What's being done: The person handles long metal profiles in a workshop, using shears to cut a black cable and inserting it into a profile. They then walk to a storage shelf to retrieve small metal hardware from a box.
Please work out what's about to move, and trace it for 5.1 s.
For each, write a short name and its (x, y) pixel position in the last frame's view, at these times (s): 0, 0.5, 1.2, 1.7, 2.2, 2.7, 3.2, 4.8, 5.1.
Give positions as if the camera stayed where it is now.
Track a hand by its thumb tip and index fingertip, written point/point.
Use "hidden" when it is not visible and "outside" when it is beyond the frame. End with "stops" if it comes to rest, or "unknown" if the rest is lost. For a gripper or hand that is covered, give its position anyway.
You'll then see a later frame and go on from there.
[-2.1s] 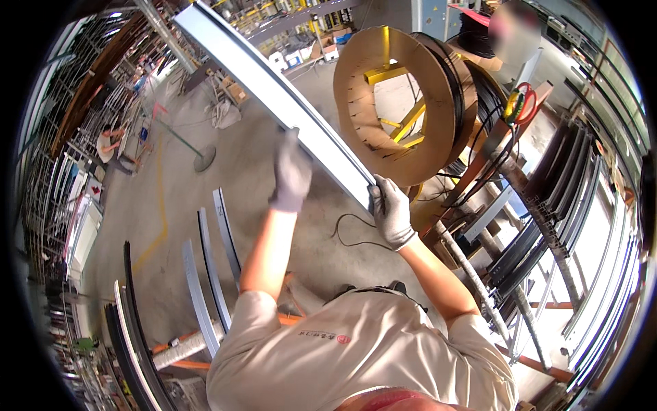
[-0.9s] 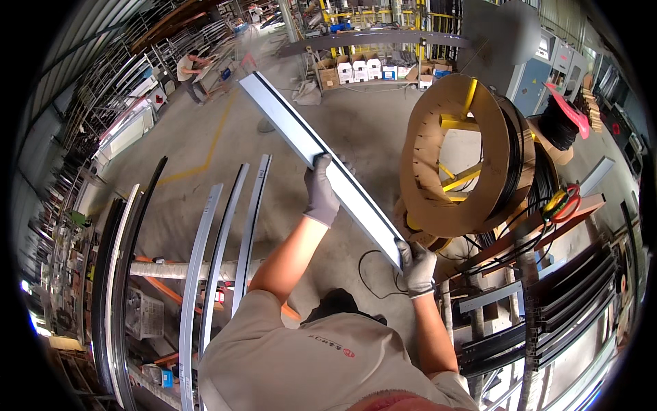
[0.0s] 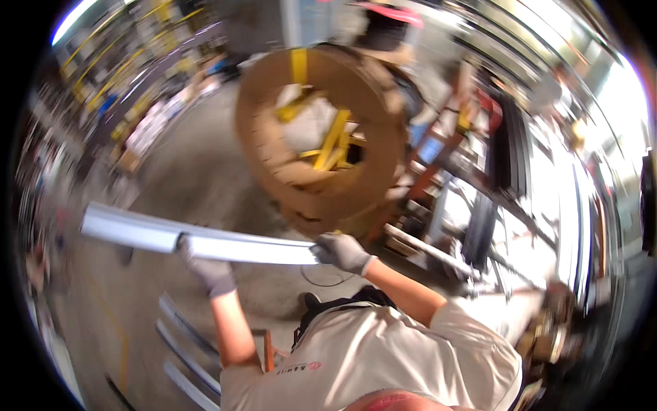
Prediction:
short silver aluminium profile: (195, 242) (237, 220) (268, 197) (312, 184) (311, 206) (304, 207) (302, 206) (182, 238) (160, 255)
red-handled shears: (487, 111) (487, 111) (530, 71) (411, 193) (359, 187) (354, 192) (369, 179) (363, 238) (340, 261)
black rubber sealing strip: (306, 271) (336, 252) (304, 272) (322, 267) (327, 269) (327, 267) (329, 269) (322, 234) (304, 233)
left hand: (183, 239)/(191, 227) (207, 197)/(209, 180) (275, 187)/(271, 177) (329, 196)/(317, 188) (324, 210)/(311, 197) (323, 209)/(311, 200) (320, 213)/(315, 198) (142, 235)/(138, 209) (101, 266)/(94, 240)
right hand: (318, 252)/(320, 248) (471, 153)/(464, 137) (530, 57)/(521, 42) (396, 187)/(395, 155) (364, 201)/(358, 172) (358, 198)/(354, 178) (339, 203)/(344, 155) (350, 236)/(359, 230) (336, 260)/(331, 260)

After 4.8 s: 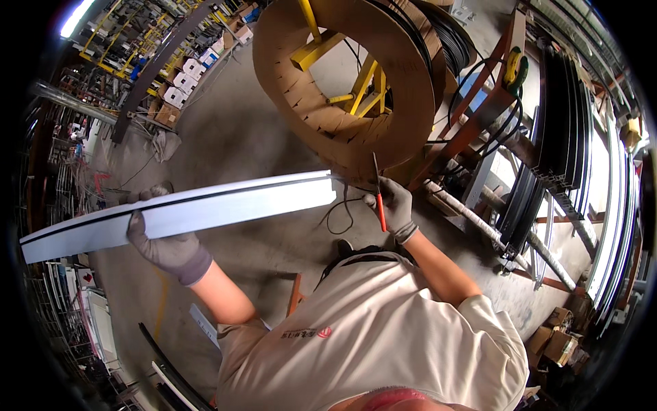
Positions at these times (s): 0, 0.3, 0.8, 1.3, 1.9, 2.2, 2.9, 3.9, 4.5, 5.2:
short silver aluminium profile: (174, 214) (161, 230) (121, 254) (141, 202) (132, 206) (138, 198) (145, 209) (152, 197) (169, 144) (139, 123)
red-handled shears: (379, 197) (355, 220) (395, 144) outside (264, 83) (254, 158) (201, 152) (228, 147) (405, 195) hidden
black rubber sealing strip: (349, 185) (330, 184) (283, 143) (326, 63) (287, 139) (232, 121) (220, 134) (282, 75) stops
left hand: (136, 218)/(131, 195) (109, 250)/(103, 229) (107, 272)/(101, 268) (126, 209)/(117, 209) (117, 210)/(112, 205) (117, 205)/(113, 200) (118, 216)/(115, 210) (124, 209)/(122, 203) (160, 134)/(149, 132) (192, 159)/(190, 148)
right hand: (364, 196)/(376, 187) (350, 220)/(347, 218) (380, 140)/(387, 134) outside (267, 80)/(267, 73) (247, 167)/(251, 153) (208, 154)/(199, 145) (228, 148)/(225, 142) (402, 194)/(419, 183) (548, 73)/(535, 54)

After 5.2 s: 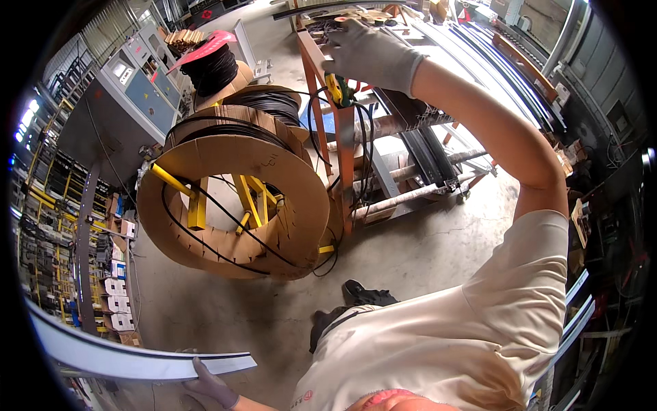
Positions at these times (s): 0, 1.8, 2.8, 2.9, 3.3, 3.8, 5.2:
short silver aluminium profile: (128, 362) (590, 271) (598, 228) (595, 224) (582, 222) (577, 229) hidden
long wide silver profile with printed film: (594, 311) (594, 311) (594, 311) (594, 311) (594, 311) (594, 311) (589, 338)
left hand: (193, 359)/(183, 353) (573, 247)/(571, 245) (594, 216)/(593, 214) (591, 214)/(591, 213) (581, 217)/(581, 216) (575, 221)/(575, 217) (586, 303)/(587, 316)
right hand: (353, 63)/(335, 61) (593, 268)/(586, 268) (600, 249)/(597, 249) (594, 256)/(592, 256) (580, 252)/(577, 254) (591, 235)/(588, 238) (590, 292)/(588, 295)

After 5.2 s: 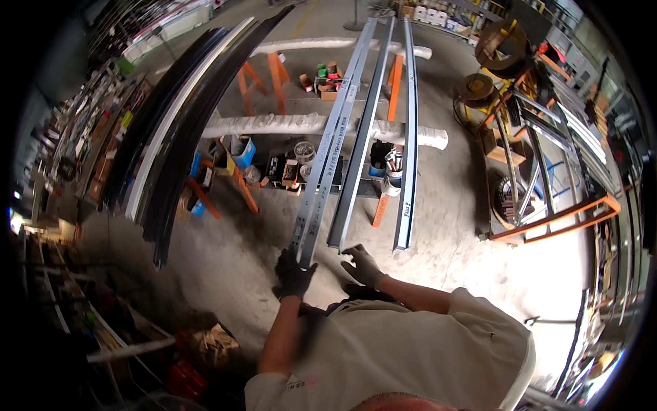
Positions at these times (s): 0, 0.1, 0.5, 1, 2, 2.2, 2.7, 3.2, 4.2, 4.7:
long wide silver profile with printed film: (335, 134) (340, 128) (318, 126) (302, 133) (249, 120) (244, 118) (229, 118) (227, 129) stops
long narrow grey profile: (365, 128) (365, 128) (365, 128) (365, 128) (365, 128) (365, 128) (361, 94) (370, 121) (320, 117) (318, 132)
long silver channel profile: (411, 128) (411, 128) (411, 128) (411, 128) (411, 128) (411, 128) (411, 128) (411, 128) (418, 146) (398, 150)
left hand: (313, 266)/(293, 247) (314, 260)/(297, 238) (259, 245)/(247, 221) (225, 278)/(217, 257) (210, 263)/(195, 242) (203, 257)/(189, 236) (205, 244)/(192, 228) (219, 251)/(215, 236) (265, 235)/(263, 242) (308, 262)/(303, 259)
right hand: (344, 262)/(345, 251) (346, 265)/(348, 256) (325, 265)/(330, 258) (287, 206)/(294, 206) (235, 132)/(237, 135) (231, 135)/(232, 140) (331, 193)/(348, 179) (357, 246)/(375, 238) (410, 235)/(419, 237) (376, 238)/(389, 233)

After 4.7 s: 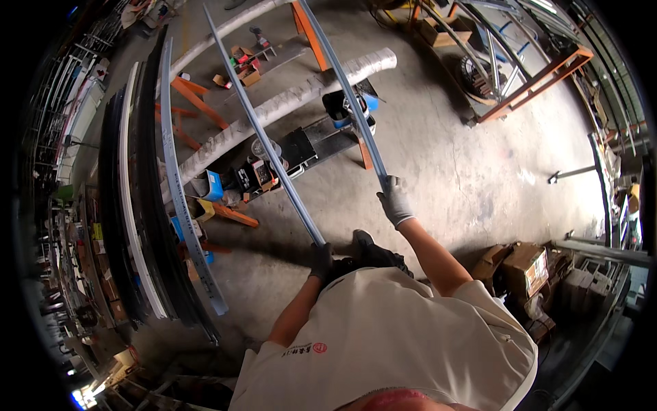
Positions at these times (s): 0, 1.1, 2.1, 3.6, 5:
long narrow grey profile: (259, 132) (222, 161) (209, 148) (132, 291) hidden
long silver channel profile: (349, 95) (356, 126) (334, 84) hidden hidden
left hand: (332, 251)/(325, 250) (269, 266)/(266, 266) (269, 263)/(267, 266) (317, 375)/(322, 374) (168, 384)/(170, 383)
right hand: (380, 193)/(389, 181) (387, 202)/(390, 187) (392, 208)/(387, 211) (205, 356)/(209, 356) (144, 357)/(146, 357)

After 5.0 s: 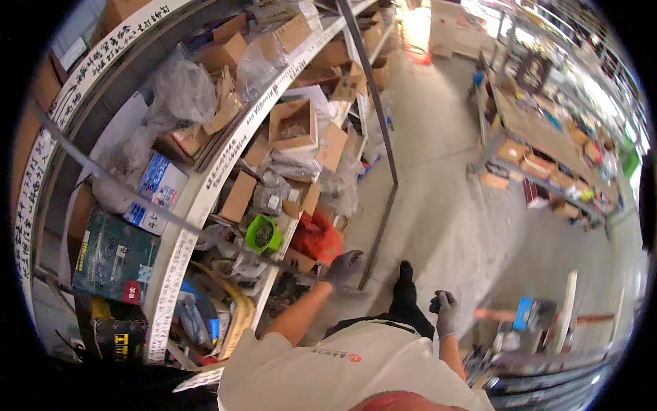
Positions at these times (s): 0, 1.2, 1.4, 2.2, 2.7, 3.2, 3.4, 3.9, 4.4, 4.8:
metal corner bracket: hidden (272, 39) (267, 15) (315, 81) (302, 77) (314, 87) stops
metal corner bracket: hidden hidden hidden hidden (266, 20) (317, 76) stops
left hand: (359, 262)/(358, 254) (338, 104)/(344, 105) (330, 91)/(337, 91) (307, 77)/(322, 73) (298, 67)/(308, 65) (319, 73)/(319, 74) stops
right hand: (443, 291)/(437, 293) (273, 31)/(269, 25) (275, 9)/(271, 5) (233, 46)/(221, 43) (267, 17)/(262, 17) (266, 25)/(260, 25) (260, 37)/(254, 37) (260, 40)/(248, 42) (255, 36)/(250, 37) (249, 31)/(245, 34)

